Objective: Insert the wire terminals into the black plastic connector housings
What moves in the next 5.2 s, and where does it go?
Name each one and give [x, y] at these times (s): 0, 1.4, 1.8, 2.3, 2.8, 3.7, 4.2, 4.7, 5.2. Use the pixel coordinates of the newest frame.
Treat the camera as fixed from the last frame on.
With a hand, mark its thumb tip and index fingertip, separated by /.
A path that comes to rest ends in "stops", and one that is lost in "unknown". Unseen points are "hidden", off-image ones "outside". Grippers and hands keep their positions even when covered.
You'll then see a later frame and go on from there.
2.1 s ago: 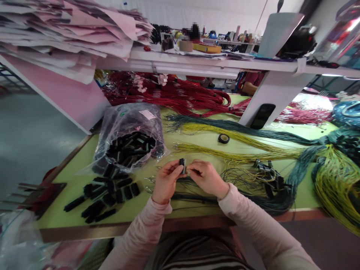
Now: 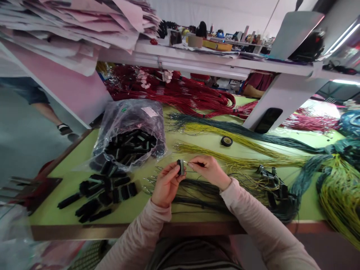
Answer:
black connector housing: [181, 167] [187, 169] [189, 170] [188, 171] [188, 169] hidden hidden hidden hidden
black connector housing: hidden hidden hidden hidden hidden [130, 191] [125, 175] [152, 179] [151, 176]
yellow wire: [198, 164] [193, 172] [197, 174] [196, 175] [196, 176] hidden hidden hidden hidden
dark green wire: hidden hidden hidden hidden hidden hidden [180, 173] [189, 171] [185, 170]
left hand: [179, 168]/[179, 164] [189, 174]/[185, 167] [188, 173]/[185, 167] [188, 174]/[185, 167] [186, 171]/[186, 164] [138, 188]/[137, 182] [129, 178]/[122, 168] [160, 180]/[161, 170] [142, 179]/[142, 173]
right hand: [190, 164]/[187, 168] [192, 172]/[193, 179] [194, 174]/[192, 178] [194, 174]/[192, 178] [195, 176]/[194, 173] [199, 193]/[199, 195] [178, 174]/[176, 177] [187, 177]/[177, 176] [189, 167]/[180, 163]

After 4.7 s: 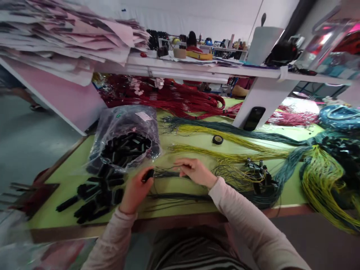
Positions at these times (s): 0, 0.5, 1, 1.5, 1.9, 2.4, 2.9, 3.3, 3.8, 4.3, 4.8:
black connector housing: [148, 175] [146, 171] [156, 168] [175, 154] [181, 158] [179, 160] stops
dark green wire: [181, 166] [177, 164] [194, 158] [196, 159] [195, 162] [194, 166] [193, 166] [193, 165] [190, 166] [191, 165] [188, 166]
left hand: [155, 176]/[156, 167] [138, 174]/[138, 169] [152, 167]/[153, 160] [173, 155]/[173, 149] [178, 162]/[178, 156] [177, 163]/[179, 154] [177, 162]/[177, 153] stops
right hand: [180, 170]/[171, 170] [181, 161]/[172, 158] [180, 131]/[174, 121] [188, 158]/[184, 153] [185, 161]/[184, 158] [188, 162]/[187, 166] [187, 163]/[187, 168] [187, 163]/[188, 169] [185, 163]/[184, 168] [184, 162]/[182, 166] [183, 165]/[180, 168]

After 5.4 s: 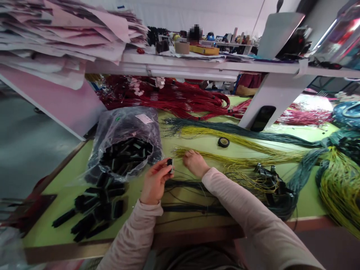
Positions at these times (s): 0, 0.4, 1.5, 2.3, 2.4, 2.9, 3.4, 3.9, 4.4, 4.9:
black connector housing: [170, 164] [170, 163] [174, 168] [174, 168] [174, 168] [176, 168] [175, 168] [178, 169] [179, 170] [180, 168]
yellow wire: [185, 153] [191, 158] [190, 168] [183, 169] [183, 169] [184, 171] [188, 172] [189, 174] [189, 176] [189, 180]
left hand: [171, 166]/[169, 159] [171, 166]/[169, 159] [172, 170]/[173, 160] [172, 170]/[173, 160] [172, 170]/[173, 160] [175, 172]/[174, 161] [177, 172]/[176, 162] [178, 174]/[176, 162] [179, 174]/[177, 163] [177, 172]/[175, 158]
right hand: [185, 161]/[185, 162] [189, 159]/[187, 162] [183, 167]/[180, 169] [183, 171]/[181, 171] [183, 171]/[181, 172] [184, 172]/[181, 174] [184, 172]/[181, 173] [183, 174]/[181, 177] [185, 174]/[182, 177] [192, 182]/[188, 179]

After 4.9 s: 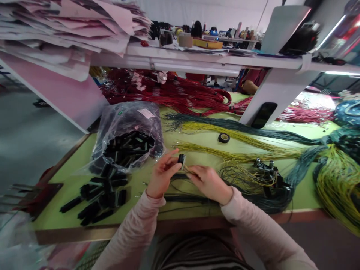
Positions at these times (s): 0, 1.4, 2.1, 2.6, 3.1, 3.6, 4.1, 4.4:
black connector housing: hidden [125, 193] [157, 184] [174, 188] [174, 187] [174, 187] [175, 184] [177, 182]
dark green wire: hidden [164, 175] [193, 184] [195, 192] [194, 194] [193, 195] [192, 193] [194, 191]
left hand: [177, 164]/[176, 151] [126, 196]/[127, 188] [155, 189]/[155, 174] [173, 194]/[173, 178] [173, 193]/[172, 177] [175, 193]/[170, 178] [177, 190]/[172, 176] [178, 188]/[173, 175]
right hand: [192, 173]/[188, 171] [157, 177]/[154, 180] [185, 185]/[180, 186] [188, 193]/[184, 196] [187, 194]/[183, 200] [185, 193]/[182, 199] [185, 191]/[181, 195] [185, 190]/[182, 196]

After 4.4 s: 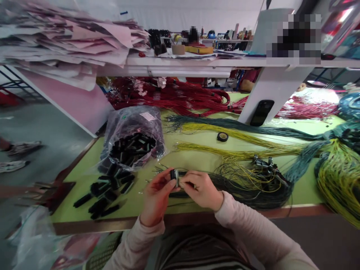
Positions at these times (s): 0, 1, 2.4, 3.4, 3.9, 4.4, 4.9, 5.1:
black connector housing: [174, 176] [169, 162] [171, 165] [174, 165] [172, 166] hidden hidden hidden
dark green wire: [190, 184] [181, 178] [182, 181] hidden hidden hidden hidden hidden
yellow wire: hidden [197, 148] [184, 165] [185, 167] [186, 169] [270, 170] hidden hidden
left hand: [175, 181]/[171, 170] [170, 165]/[169, 159] [170, 167]/[170, 159] [175, 169]/[172, 160] [173, 169]/[170, 160] [134, 180]/[132, 175] [127, 182]/[126, 178] [127, 180]/[129, 175]
right hand: [181, 183]/[179, 189] [199, 152]/[198, 152] [179, 165]/[178, 169] [180, 166]/[179, 170] [180, 168]/[179, 172] [276, 171]/[277, 167] [160, 174]/[158, 172] [155, 170]/[154, 171]

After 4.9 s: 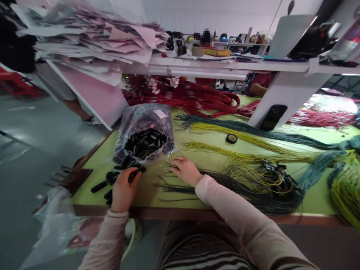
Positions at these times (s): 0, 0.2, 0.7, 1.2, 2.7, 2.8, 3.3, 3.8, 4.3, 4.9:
black connector housing: [137, 173] [142, 176] [185, 166] [199, 164] [193, 160] [194, 161] [192, 161] [188, 159] [185, 157] [185, 158]
dark green wire: [170, 166] [168, 165] [208, 167] [211, 160] [206, 168] [205, 168] [204, 168] [202, 168] [198, 167] [197, 166]
yellow wire: hidden hidden hidden hidden hidden hidden hidden hidden [206, 148] [199, 148]
left hand: [140, 174]/[139, 170] [141, 172]/[143, 167] [183, 166]/[182, 159] [197, 165]/[196, 158] [194, 165]/[191, 157] [194, 165]/[192, 157] [193, 164]/[191, 157] [189, 161]/[186, 157] [187, 160]/[184, 156] [184, 159]/[183, 156]
right hand: [171, 169]/[169, 167] [166, 165]/[165, 166] [201, 166]/[199, 169] [205, 158]/[203, 161] [201, 167]/[202, 173] [201, 167]/[202, 173] [198, 166]/[197, 171] [198, 163]/[197, 169] [208, 152]/[206, 153] [197, 151]/[197, 155]

